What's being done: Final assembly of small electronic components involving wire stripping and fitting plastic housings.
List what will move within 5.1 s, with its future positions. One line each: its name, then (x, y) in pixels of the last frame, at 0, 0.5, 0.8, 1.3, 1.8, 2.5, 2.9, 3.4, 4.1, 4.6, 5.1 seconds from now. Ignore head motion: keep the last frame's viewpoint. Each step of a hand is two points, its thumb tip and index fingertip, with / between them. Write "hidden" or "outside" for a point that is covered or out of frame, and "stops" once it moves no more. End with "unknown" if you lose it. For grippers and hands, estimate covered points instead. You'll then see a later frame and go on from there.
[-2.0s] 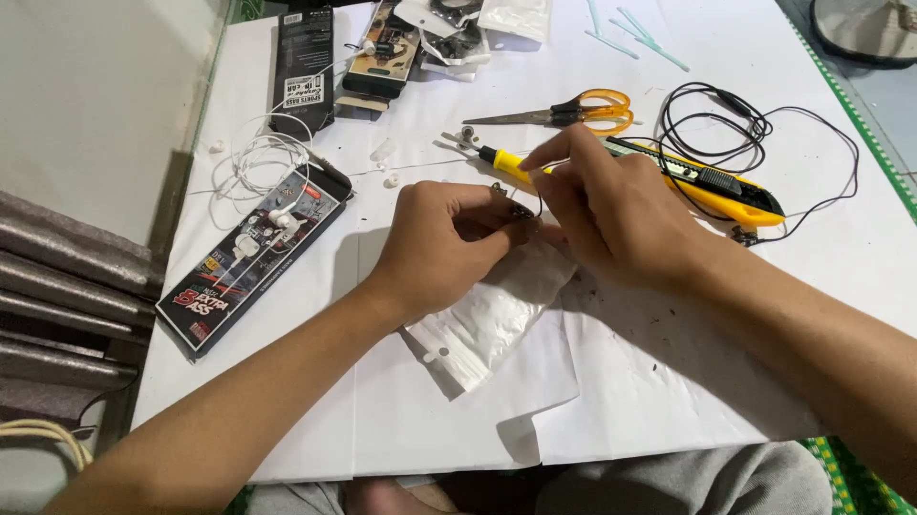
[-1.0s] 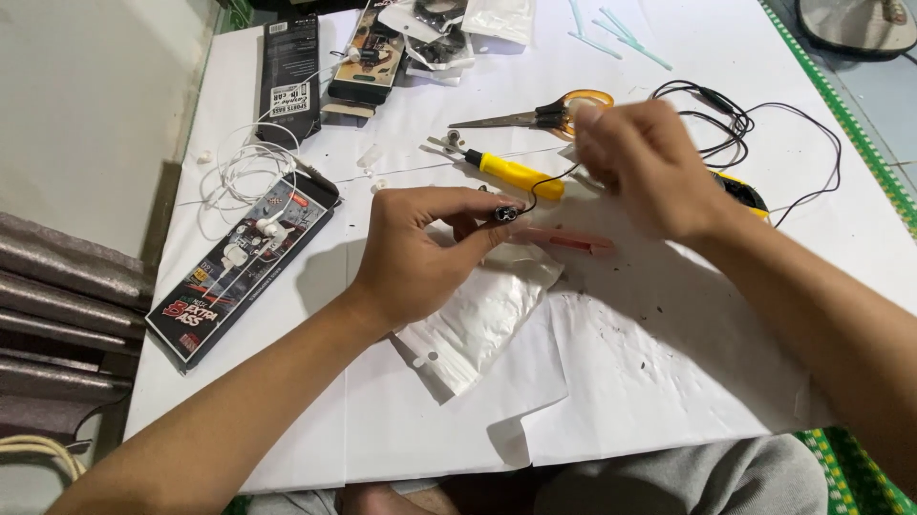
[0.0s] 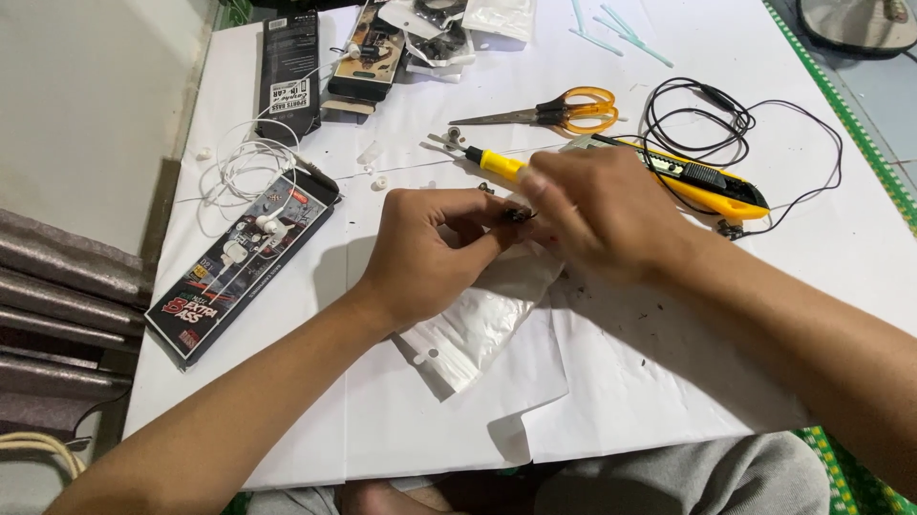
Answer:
black wired earbud: (516, 216) (502, 211) (495, 214) (464, 182) (478, 189) (476, 199) (486, 204) (476, 201) (479, 189) stops
pink craft knife: (547, 239) (547, 239) (547, 239) (532, 223) (554, 186) (557, 193) (558, 203) (567, 198) (578, 188) (602, 178) (602, 186)
small translucent glue bottle: (576, 105) (573, 104) (539, 135) stops
left hand: (519, 229)/(524, 215) (520, 225)/(519, 214) (511, 230)/(508, 226) (481, 193)/(481, 186) (475, 201)/(493, 176) (482, 204)/(494, 187) (482, 205)/(486, 211) (472, 201)/(479, 204) (481, 204)/(499, 176) (501, 205)/(500, 177) (479, 202)/(493, 188)
right hand: (534, 178)/(548, 215) (587, 100)/(598, 76) (568, 130)/(572, 101) (521, 238)/(529, 226) (523, 197)/(524, 183) (518, 202)/(526, 198) (512, 208)/(518, 201) (508, 196)/(522, 212) (522, 183)/(532, 216) (528, 180)/(549, 188) (523, 200)/(536, 184)

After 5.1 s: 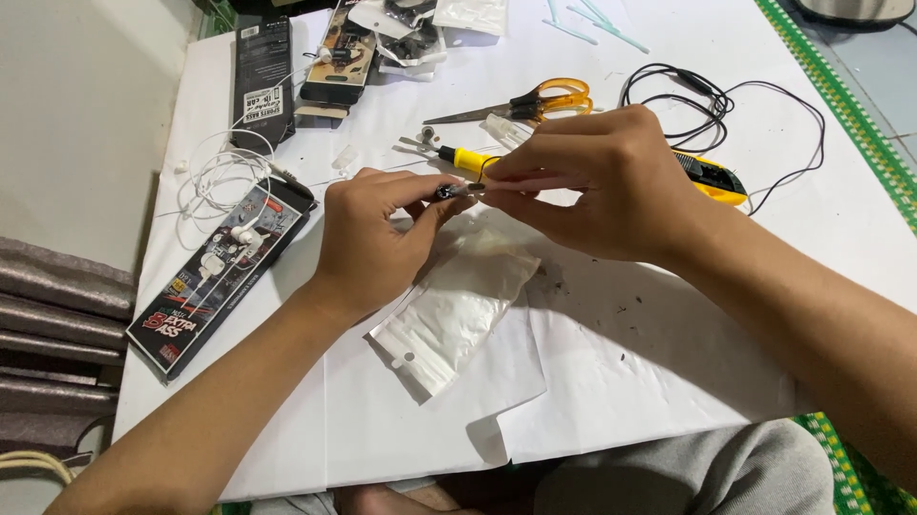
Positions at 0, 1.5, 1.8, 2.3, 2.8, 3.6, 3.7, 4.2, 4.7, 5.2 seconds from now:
black wired earbud: (446, 190) (458, 199) (459, 199) (455, 199) (456, 196) (458, 206) (457, 206) (448, 196) stops
pink craft knife: (530, 183) (532, 174) (536, 174) (540, 157) (546, 148) (546, 167) (547, 165) (536, 165) (533, 178) (554, 156)
left hand: (449, 200)/(462, 186) (474, 213)/(477, 220) (478, 215)/(478, 228) (475, 215)/(472, 226) (474, 211)/(476, 220) (475, 214)/(475, 196) (476, 212)/(475, 193) (478, 207)/(468, 192) (453, 205)/(460, 191) (479, 207)/(478, 181)
right hand: (487, 197)/(498, 180) (488, 188)/(500, 194) (490, 188)/(501, 196) (494, 156)/(518, 180) (498, 161)/(524, 164) (509, 188)/(518, 184) (503, 188)/(517, 188) (489, 183)/(522, 174) (486, 185)/(518, 189) (496, 150)/(515, 194)

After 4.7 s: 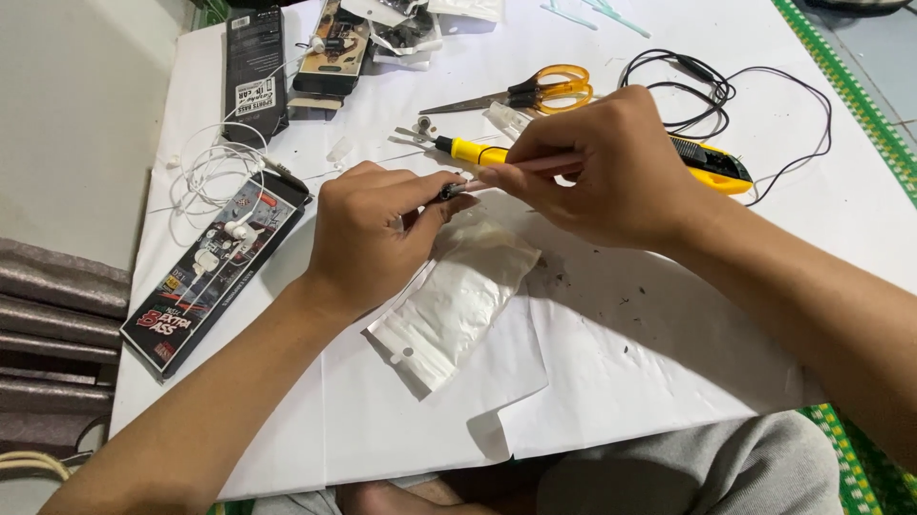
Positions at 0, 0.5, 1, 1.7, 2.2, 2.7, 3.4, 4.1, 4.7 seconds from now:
black wired earbud: (449, 190) (453, 187) (454, 189) (454, 195) (449, 200) (450, 182) (437, 173) stops
pink craft knife: (533, 167) (554, 144) (541, 159) (529, 178) (526, 170) (531, 161) (530, 151) (503, 173) (500, 196)
left hand: (451, 197)/(458, 182) (478, 198)/(476, 171) (479, 201)/(482, 183) (439, 195)/(437, 220) (468, 206)/(460, 208) (472, 195)/(460, 193) (465, 189)/(458, 175) (444, 169)/(453, 200) (436, 163)/(450, 207)
right hand: (484, 175)/(518, 179) (495, 139)/(515, 184) (483, 169)/(511, 175) (480, 176)/(499, 191) (486, 180)/(498, 183) (482, 183)/(496, 168) (493, 156)/(481, 151) (496, 180)/(467, 162) (482, 198)/(457, 181)

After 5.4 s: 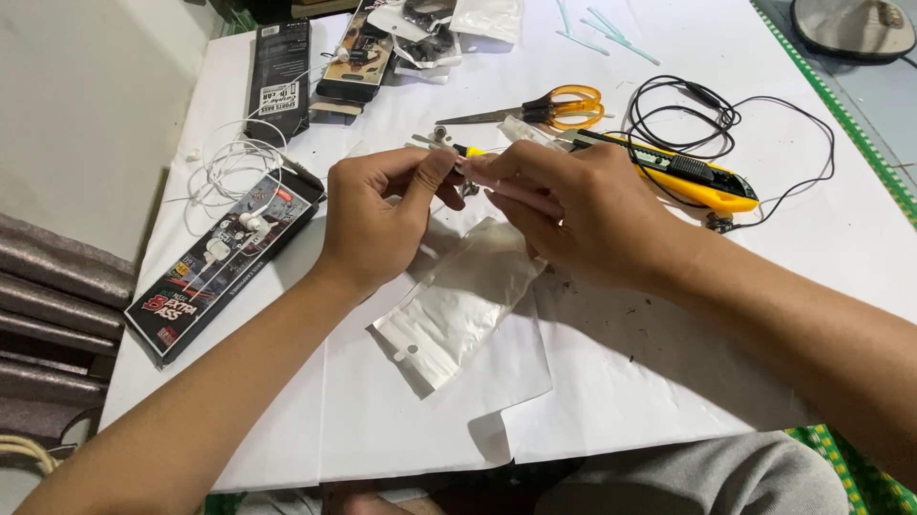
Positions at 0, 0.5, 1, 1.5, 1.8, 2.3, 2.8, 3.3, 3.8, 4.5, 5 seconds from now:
pink craft knife: (516, 192) (516, 191) (512, 195) (509, 191) (508, 190) (507, 192) (504, 191) (506, 189) (505, 183) (504, 175) (491, 171)
left hand: (452, 154)/(461, 190) (448, 146)/(463, 183) (462, 158)/(470, 194) (451, 147)/(458, 191) (458, 153)/(465, 191) (445, 138)/(453, 194) (450, 142)/(457, 188) (450, 141)/(458, 181) (443, 136)/(461, 179) (448, 140)/(463, 158) (463, 156)/(462, 154)
right hand: (502, 194)/(481, 174) (500, 196)/(483, 175) (489, 198)/(482, 182) (493, 200)/(487, 183) (490, 198)/(474, 181) (491, 201)/(470, 177) (491, 202)/(472, 177) (497, 202)/(466, 166) (497, 199)/(472, 163) (490, 184)/(460, 147) (491, 197)/(458, 142)

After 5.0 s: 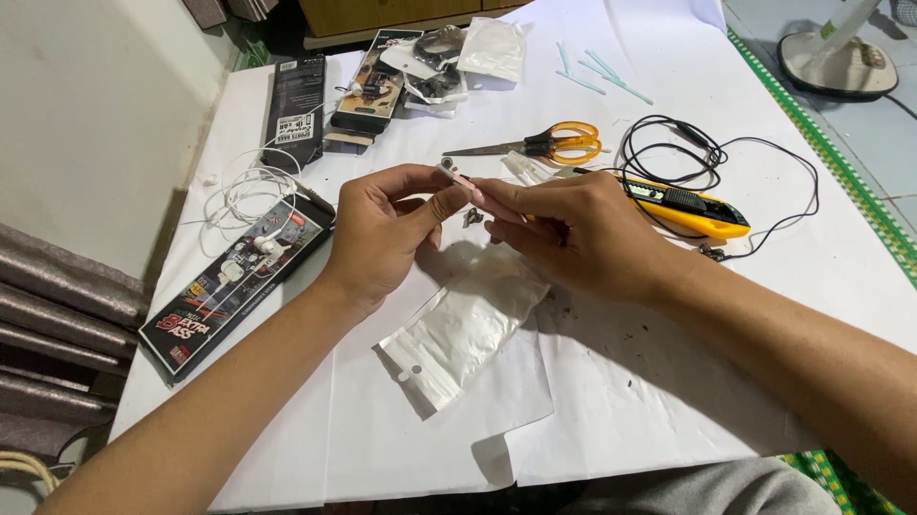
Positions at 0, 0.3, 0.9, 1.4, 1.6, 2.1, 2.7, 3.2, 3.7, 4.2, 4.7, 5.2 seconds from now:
pink craft knife: (494, 206) (494, 206) (499, 206) (499, 204) (498, 203) (500, 204) (497, 205) (497, 202) (496, 208) (493, 211) (490, 200) (513, 160)
left hand: (468, 190)/(468, 189) (468, 191)/(466, 189) (470, 190)/(470, 187) (471, 188)/(471, 188) (469, 188)/(463, 188) (466, 185)/(466, 185) (467, 191)/(464, 184) (465, 188)/(467, 184) (465, 185)/(458, 200) (463, 179)/(456, 202) (467, 187)/(459, 198) (449, 167)/(465, 181)
right hand: (494, 229)/(464, 179) (493, 229)/(464, 186) (497, 226)/(463, 180) (497, 224)/(463, 180) (498, 225)/(468, 178) (501, 223)/(470, 179) (495, 221)/(468, 182) (502, 216)/(469, 177) (502, 224)/(468, 189) (495, 233)/(468, 195) (498, 217)/(459, 194) (531, 169)/(502, 153)

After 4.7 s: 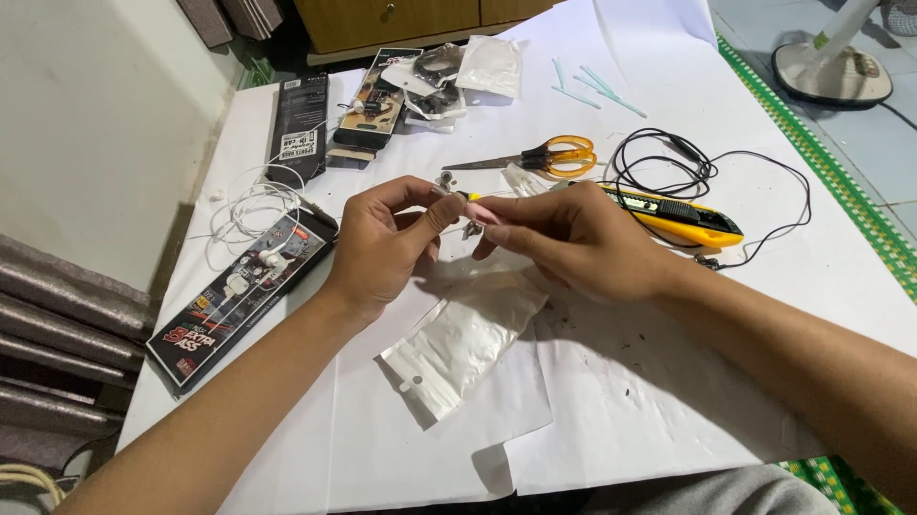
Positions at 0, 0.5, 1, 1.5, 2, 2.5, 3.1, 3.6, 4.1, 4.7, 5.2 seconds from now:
black wired earbud: hidden (460, 198) (469, 216) (489, 229) (490, 234) (492, 234) (505, 237) (507, 233) (507, 259) (503, 262) (487, 242)
pink craft knife: (484, 215) (507, 176) (527, 208) (530, 208) (533, 201) (532, 206) (531, 201) (533, 197) (524, 213) (516, 223) (535, 193)
left hand: (463, 202)/(455, 212) (445, 183)/(461, 196) (452, 198)/(456, 200) (493, 238)/(489, 225) (496, 248)/(494, 212) (492, 248)/(490, 233) (479, 235)/(484, 231) (494, 252)/(477, 250) (517, 280)/(503, 228) (514, 280)/(502, 234) (495, 260)/(491, 222)
right hand: (492, 231)/(455, 209) (524, 184)/(496, 169) (495, 227)/(490, 221) (503, 223)/(498, 225) (507, 219)/(506, 225) (505, 226)/(503, 227) (509, 219)/(508, 226) (508, 216)/(508, 223) (490, 234)/(503, 262) (501, 240)/(512, 254) (532, 179)/(553, 228)

